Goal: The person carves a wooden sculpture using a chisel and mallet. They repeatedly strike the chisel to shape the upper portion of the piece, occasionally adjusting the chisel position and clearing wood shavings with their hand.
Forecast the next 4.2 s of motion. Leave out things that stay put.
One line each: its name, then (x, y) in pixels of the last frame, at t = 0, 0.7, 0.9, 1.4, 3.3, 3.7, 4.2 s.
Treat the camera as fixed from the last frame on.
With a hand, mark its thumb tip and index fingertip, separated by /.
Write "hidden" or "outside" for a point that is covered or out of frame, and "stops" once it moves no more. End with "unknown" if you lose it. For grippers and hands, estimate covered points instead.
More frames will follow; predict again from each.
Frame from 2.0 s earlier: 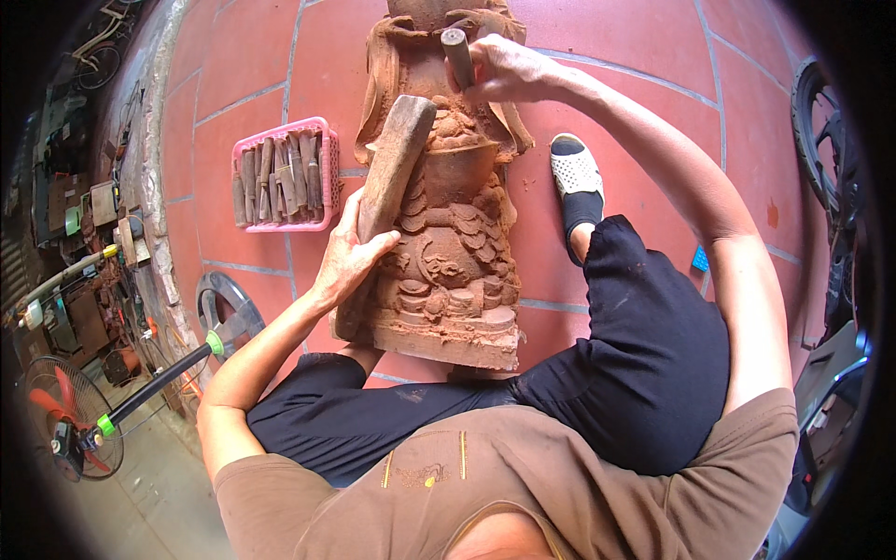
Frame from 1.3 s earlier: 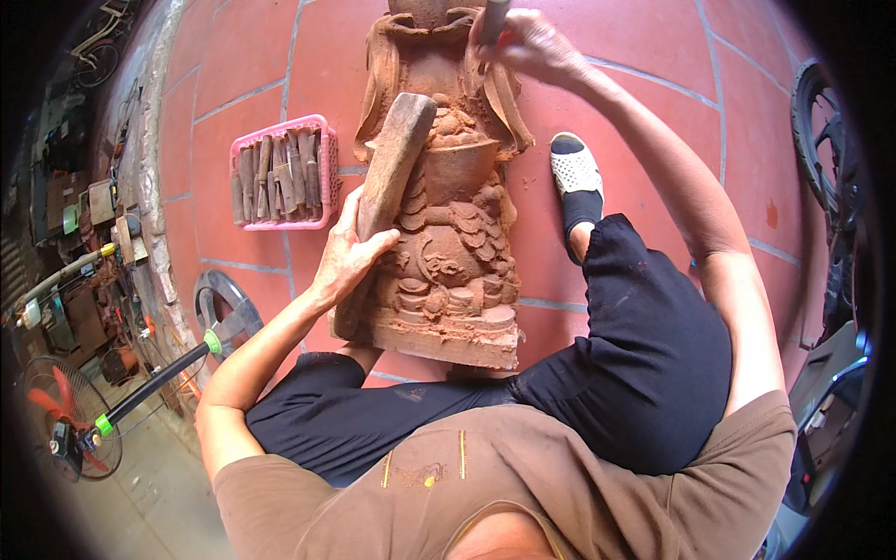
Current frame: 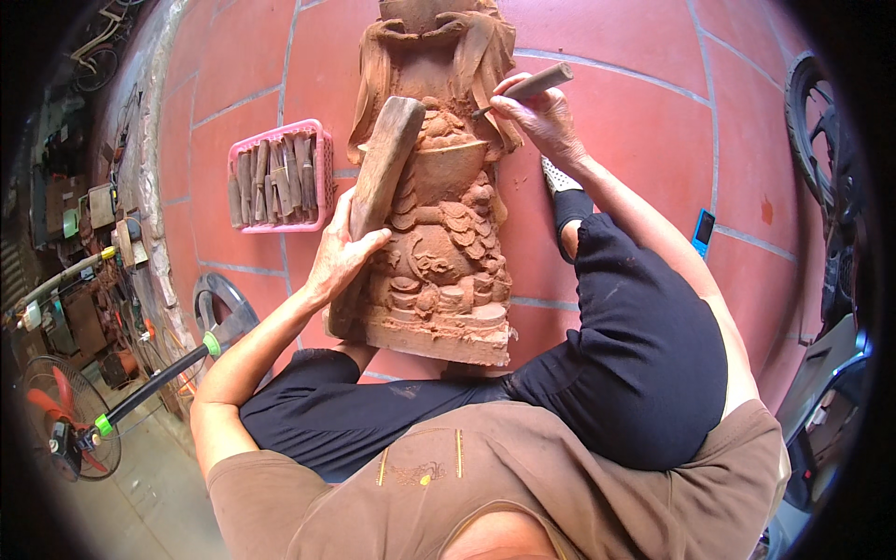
wooden-handled chisel: (521, 91) (504, 105) (514, 92) (526, 109) (529, 124) (535, 129) (527, 127)
right hand: (496, 101)/(494, 96) (484, 113)/(486, 111) (490, 105)/(490, 100) (500, 118)/(501, 113) (503, 136)/(497, 127) stops

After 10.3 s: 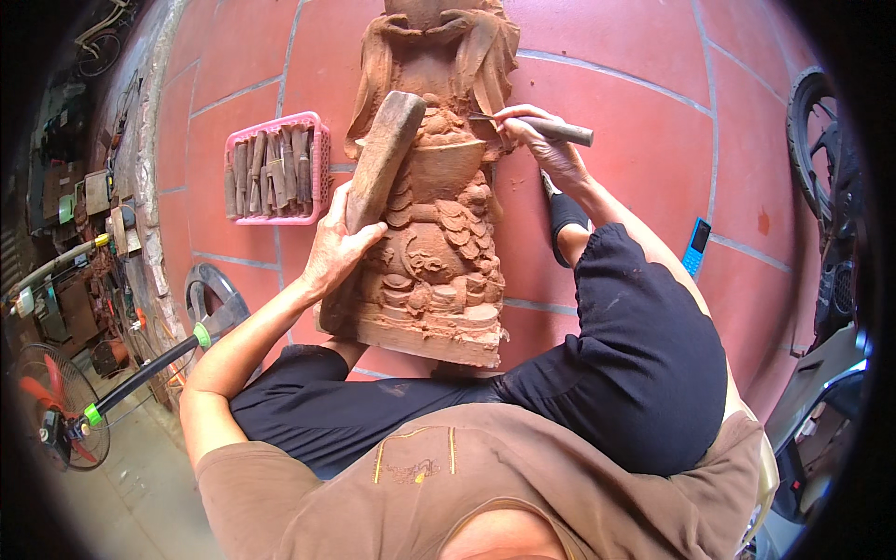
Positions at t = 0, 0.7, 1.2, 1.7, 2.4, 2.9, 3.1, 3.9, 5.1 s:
wooden-handled chisel: (535, 126) (531, 127) (537, 130) (542, 129) (548, 114) (540, 101) (526, 124) (517, 110) (510, 134)
left hand: (382, 227)/(365, 179) (384, 226)/(367, 178) (386, 227)/(368, 179) (387, 223)/(365, 180) (396, 215)/(375, 169) (394, 219)/(367, 173) (389, 220)/(364, 175) stops
right hand: (506, 125)/(497, 121) (504, 124)/(493, 123) (508, 129)/(498, 125) (504, 123)/(498, 120) (509, 106)/(501, 101) (505, 103)/(496, 99) (493, 121)/(485, 117) (493, 111)/(484, 107) (489, 123)/(481, 120)

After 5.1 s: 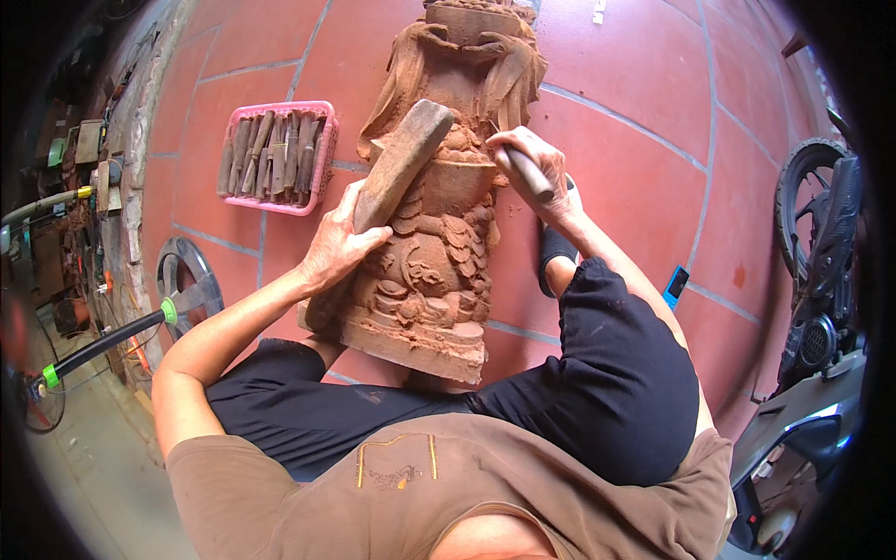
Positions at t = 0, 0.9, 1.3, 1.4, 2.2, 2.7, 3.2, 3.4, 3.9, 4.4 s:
wooden-handled chisel: (521, 162) (539, 129) (528, 147) (541, 136) (545, 144) (539, 137) (540, 137) (542, 145) (530, 131) (515, 136)
right hand: (503, 148)/(496, 143) (511, 122)/(501, 118) (503, 140)/(498, 134) (511, 133)/(502, 128) (517, 137)/(508, 133) (515, 130)/(504, 126) (515, 132)/(504, 127) (513, 142)/(507, 132) (500, 125)/(493, 123) (489, 136)/(484, 134)

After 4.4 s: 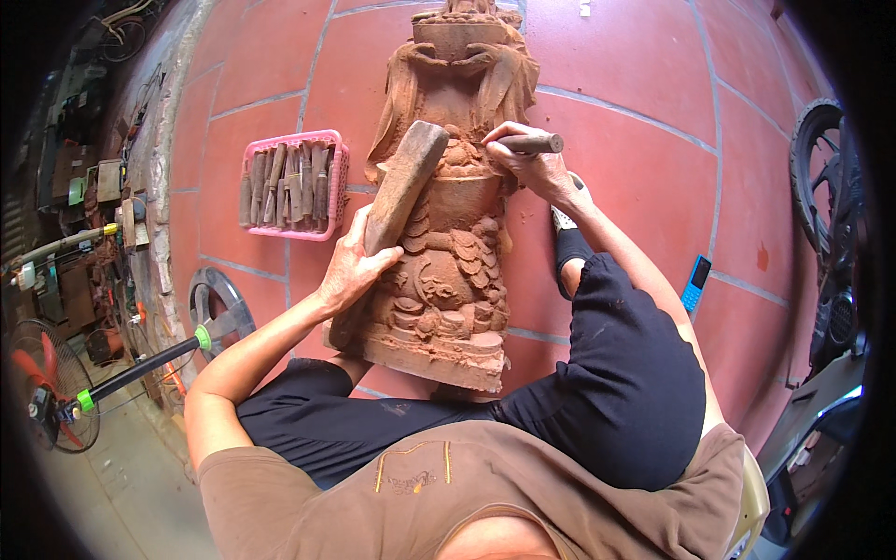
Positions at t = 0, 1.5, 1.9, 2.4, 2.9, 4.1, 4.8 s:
long wooden block mallet: (385, 227) (358, 105) (411, 70) (414, 78) stops
wooden-handled chisel: (515, 144) (585, 121) (584, 148) (586, 156) (592, 163) (594, 174) (594, 178)
left hand: (398, 251)/(385, 206) (387, 115)/(368, 79) (428, 84)/(423, 46) (470, 146)/(470, 113) (480, 147)/(470, 142) (460, 137)/(464, 137) (458, 146)/(472, 145)
right hand: (490, 148)/(486, 146) (554, 115)/(557, 111) (558, 139)/(561, 136) (557, 147)/(559, 145) (564, 154)/(566, 152) (569, 165)/(569, 163) (569, 169)/(569, 167)

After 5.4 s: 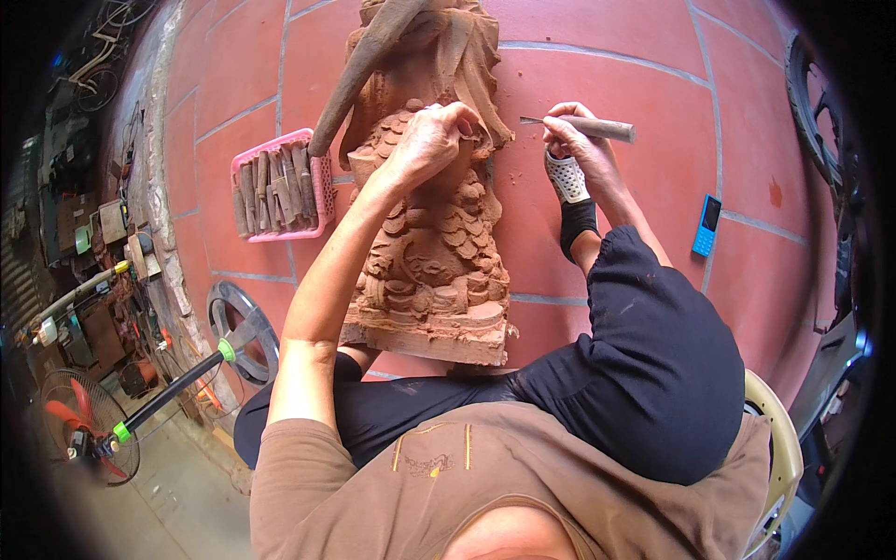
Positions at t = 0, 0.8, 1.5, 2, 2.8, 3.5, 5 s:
wooden-handled chisel: (578, 125) (579, 126) (580, 125) (575, 123) (581, 125) (537, 106) (485, 76)
left hand: (458, 129)/(476, 129) (491, 149)/(479, 133) (332, 144)/(337, 138) (480, 171)/(476, 145) (418, 118)/(429, 120) (427, 129)/(437, 118) (387, 135)/(398, 131)
right hand: (548, 119)/(549, 117) (549, 120)/(550, 118) (551, 117)/(552, 115) (547, 118)/(548, 116) (550, 117)/(552, 114) (504, 111)/(501, 95) (454, 95)/(454, 95)

